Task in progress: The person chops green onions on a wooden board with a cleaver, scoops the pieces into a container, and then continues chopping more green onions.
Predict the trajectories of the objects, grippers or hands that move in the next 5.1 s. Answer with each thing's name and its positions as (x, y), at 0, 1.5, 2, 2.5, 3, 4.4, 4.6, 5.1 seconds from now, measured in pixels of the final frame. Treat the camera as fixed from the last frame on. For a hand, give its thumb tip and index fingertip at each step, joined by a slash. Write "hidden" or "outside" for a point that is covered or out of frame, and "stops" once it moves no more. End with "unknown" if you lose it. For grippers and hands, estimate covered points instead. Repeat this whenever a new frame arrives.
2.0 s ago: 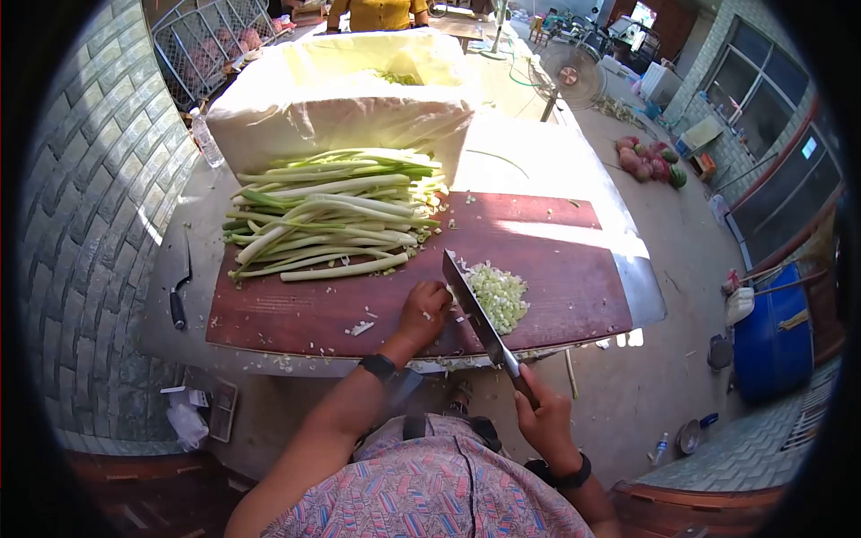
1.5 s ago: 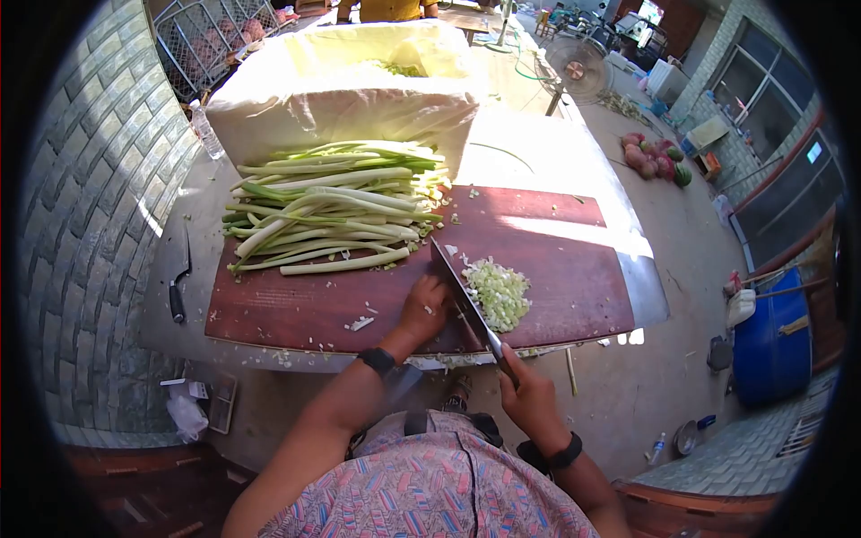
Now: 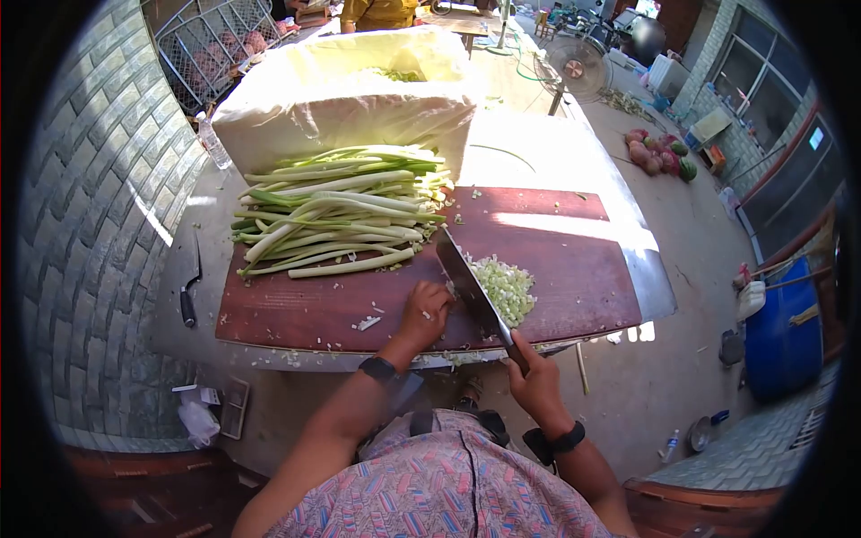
steel cleaver with dark handle: (472, 288) (474, 304) (452, 274) (466, 295) (466, 273) (460, 300) (455, 302) (476, 289)
right hand: (508, 363)/(513, 331) (522, 385)/(524, 352) (495, 349)/(495, 310) (521, 380)/(520, 346) (500, 347)/(506, 317) (507, 377)/(509, 345) (497, 374)/(496, 341) (515, 364)/(522, 333)

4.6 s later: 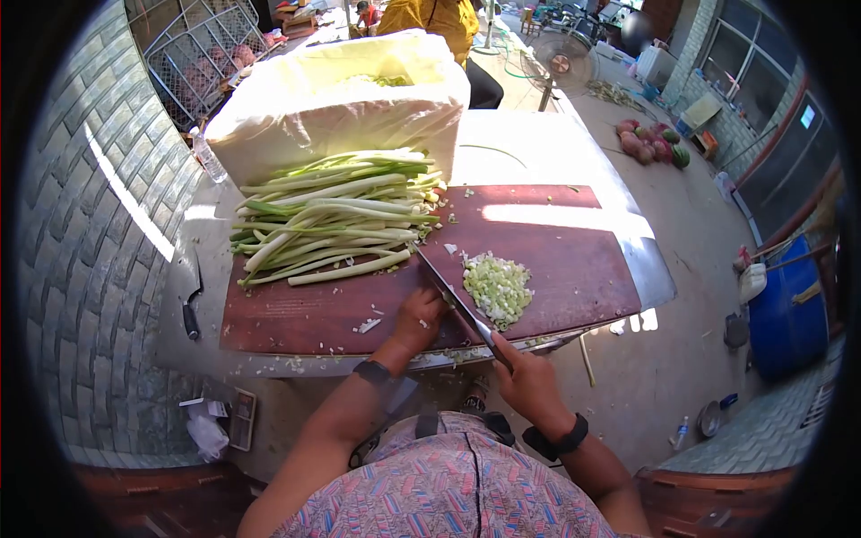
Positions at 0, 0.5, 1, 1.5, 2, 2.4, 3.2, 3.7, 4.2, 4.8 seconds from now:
steel cleaver with dark handle: (452, 299) (473, 285) (451, 276) (459, 300) (461, 272) (453, 301) (452, 300) (450, 284) (454, 309) (469, 295)
right hand: (498, 367)/(495, 335) (516, 357)/(521, 326) (497, 351)/(498, 321) (510, 379)/(510, 347) (498, 349)/(502, 320) (503, 380)/(502, 348) (501, 378)/(501, 346) (493, 357)/(497, 329) (512, 393)/(513, 361) (513, 374)/(516, 345)

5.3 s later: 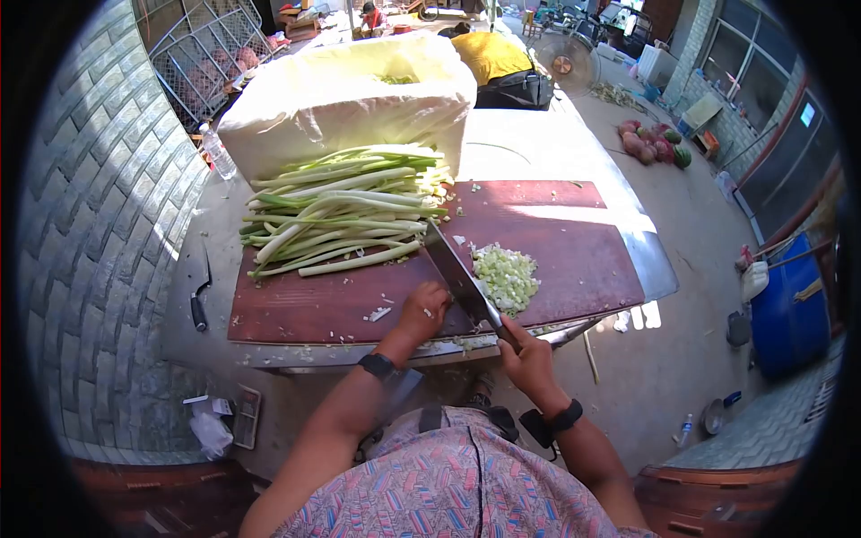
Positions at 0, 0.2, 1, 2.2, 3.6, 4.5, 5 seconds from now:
steel cleaver with dark handle: (457, 277) (469, 283) (478, 267) (519, 288) (416, 91) (417, 89) (465, 125)
pile of chopped green onion: (506, 277) (506, 277) (506, 277) (494, 256) (406, 69) hidden hidden
left hand: (445, 303)/(446, 301) (445, 303)/(446, 302) (458, 326)/(452, 297) (517, 279)/(503, 253) (422, 94)/(419, 81) (405, 84)/(409, 81) (380, 61)/(371, 56)
right hand: (500, 348)/(501, 320) (513, 359)/(518, 328) (516, 344)/(524, 316) (554, 337)/(547, 320) (453, 102)/(441, 106) (474, 108)/(459, 114) (536, 174)/(520, 171)

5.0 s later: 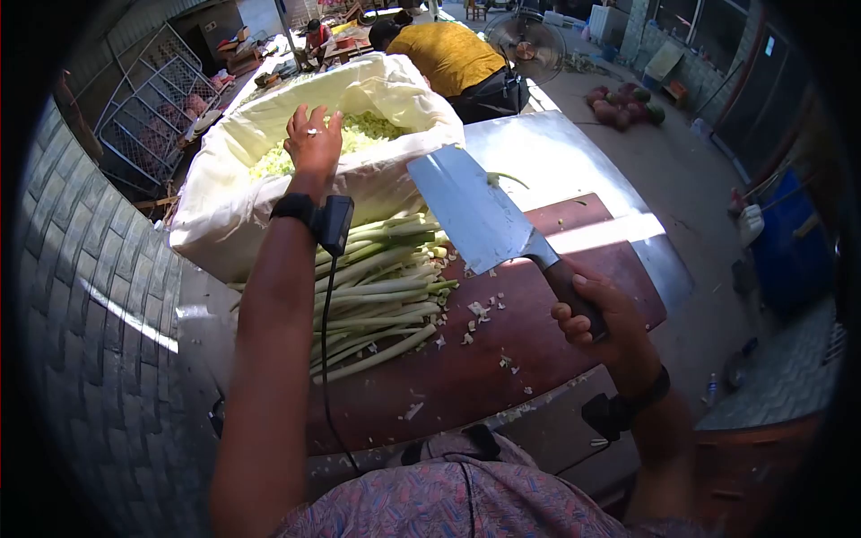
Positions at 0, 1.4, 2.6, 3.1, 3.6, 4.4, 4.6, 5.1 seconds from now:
steel cleaver with dark handle: (474, 211) (480, 219) (555, 255) (550, 331) (560, 326) (569, 314) stops
long thin green onion stalk: hidden hidden hidden hidden (377, 353) (453, 325) (480, 330) (460, 349)
left hand: (335, 116)/(322, 109) (438, 174)/(434, 150) (356, 178)/(351, 181) (406, 360)/(406, 343) (418, 340)/(422, 332) (524, 325)/(522, 314) (550, 314)/(547, 307) (531, 334)/(531, 325)
right hand: (576, 275)/(550, 260) (558, 265)/(533, 243) (608, 333)/(601, 309) (563, 404)/(574, 379) (584, 395)/(582, 384) (612, 363)/(609, 364) stops

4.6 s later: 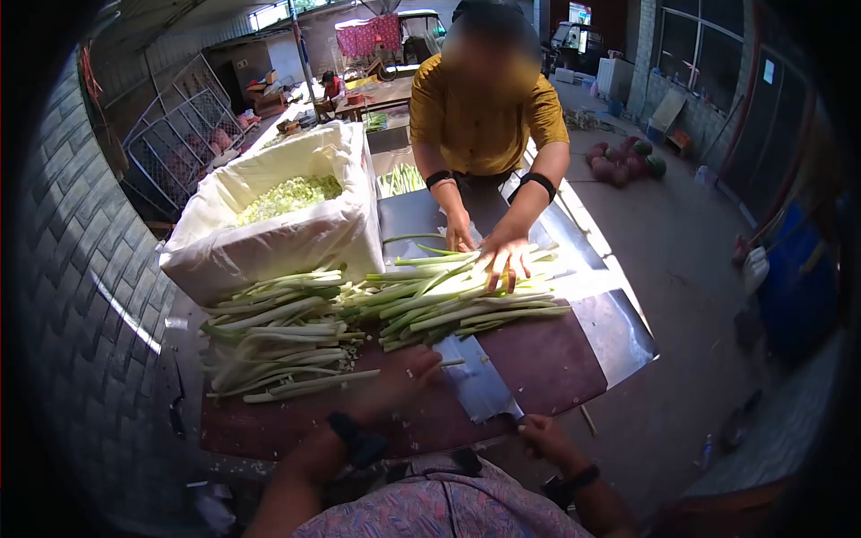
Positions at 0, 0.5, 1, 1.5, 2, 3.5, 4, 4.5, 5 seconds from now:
steel cleaver with dark handle: (478, 379) (475, 379) (491, 384) (508, 387) (489, 390) (450, 421) (453, 436) stops
long thin green onion stalk: (361, 375) (357, 391) (366, 394) (366, 396) (360, 402) (320, 425) stops
left hand: (436, 372)/(437, 365) (432, 391)/(434, 382) (423, 392)/(425, 381) (423, 392)/(424, 381) (403, 400)/(407, 389) (363, 430)/(366, 414) unknown
right hand: (519, 429)/(517, 428) (518, 428)/(517, 428) (536, 439)/(531, 436) (555, 446)/(549, 441) (539, 450)/(532, 439) (487, 483)/(483, 485) (481, 503)/(477, 495) stops

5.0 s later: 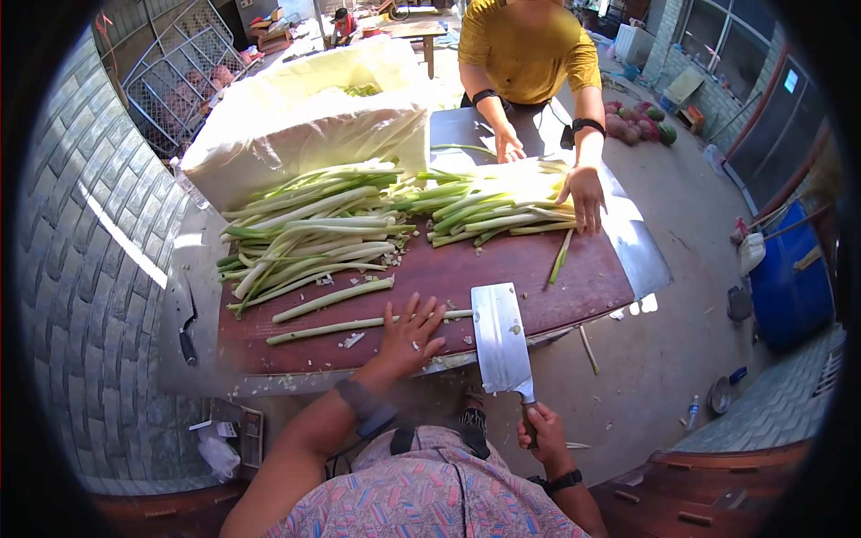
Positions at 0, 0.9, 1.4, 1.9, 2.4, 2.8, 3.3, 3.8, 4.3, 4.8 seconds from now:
steel cleaver with dark handle: (500, 339) (488, 339) (470, 333) (452, 334) (449, 345) (411, 344) (408, 341) (389, 348) (332, 348) (309, 345)
right hand: (530, 410)/(521, 404) (517, 409)/(509, 404) (504, 400)/(498, 402) (487, 400)/(480, 395) (481, 413)/(475, 410) (449, 408)/(447, 413) (456, 401)/(453, 405) (439, 408)/(440, 414) (387, 398)/(393, 405) (357, 386)/(362, 394)

